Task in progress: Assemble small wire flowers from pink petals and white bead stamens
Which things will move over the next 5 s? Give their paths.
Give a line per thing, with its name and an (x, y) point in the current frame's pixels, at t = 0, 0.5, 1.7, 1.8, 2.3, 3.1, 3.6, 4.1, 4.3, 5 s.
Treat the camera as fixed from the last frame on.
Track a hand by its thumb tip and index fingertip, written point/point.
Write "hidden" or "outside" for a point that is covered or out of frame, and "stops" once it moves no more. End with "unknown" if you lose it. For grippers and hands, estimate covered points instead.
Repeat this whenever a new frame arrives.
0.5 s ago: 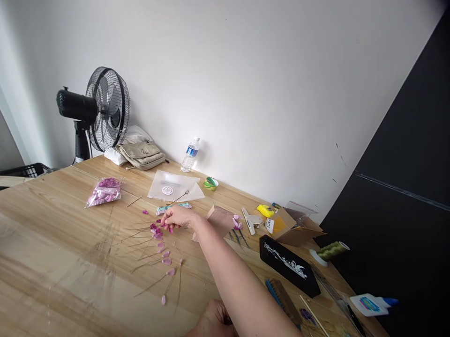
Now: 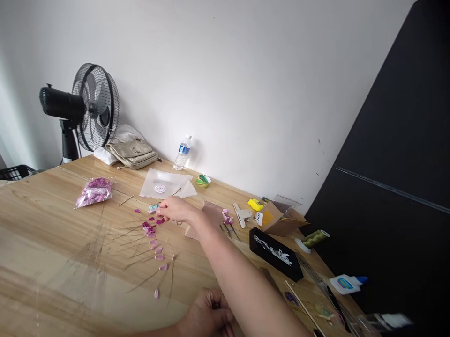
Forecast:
small wire flower with pink petals and white stamens: hidden (236, 264) (257, 242) (256, 242) (255, 236) (258, 240) (258, 243) (259, 233) (266, 243) (291, 276)
single pink petal on a thin wire: hidden hidden (283, 265) (286, 269) (277, 250) hidden hidden hidden hidden (360, 251)
left hand: (242, 312)/(236, 321) (234, 270)/(232, 277) (259, 246)/(249, 247) (258, 246)/(249, 248) (257, 243)/(246, 242) (259, 246)/(250, 244) (256, 248)/(251, 247) (266, 246)/(253, 238) (273, 259)/(257, 246) (297, 286)/(278, 277)
right hand: (158, 214)/(162, 220) (291, 265)/(288, 280) (277, 264)/(274, 273) (278, 265)/(275, 274) (268, 256)/(266, 254) (278, 243)/(271, 244) (286, 243)/(277, 244) (332, 251)/(323, 251) (349, 256)/(340, 256) (364, 273)/(342, 265)

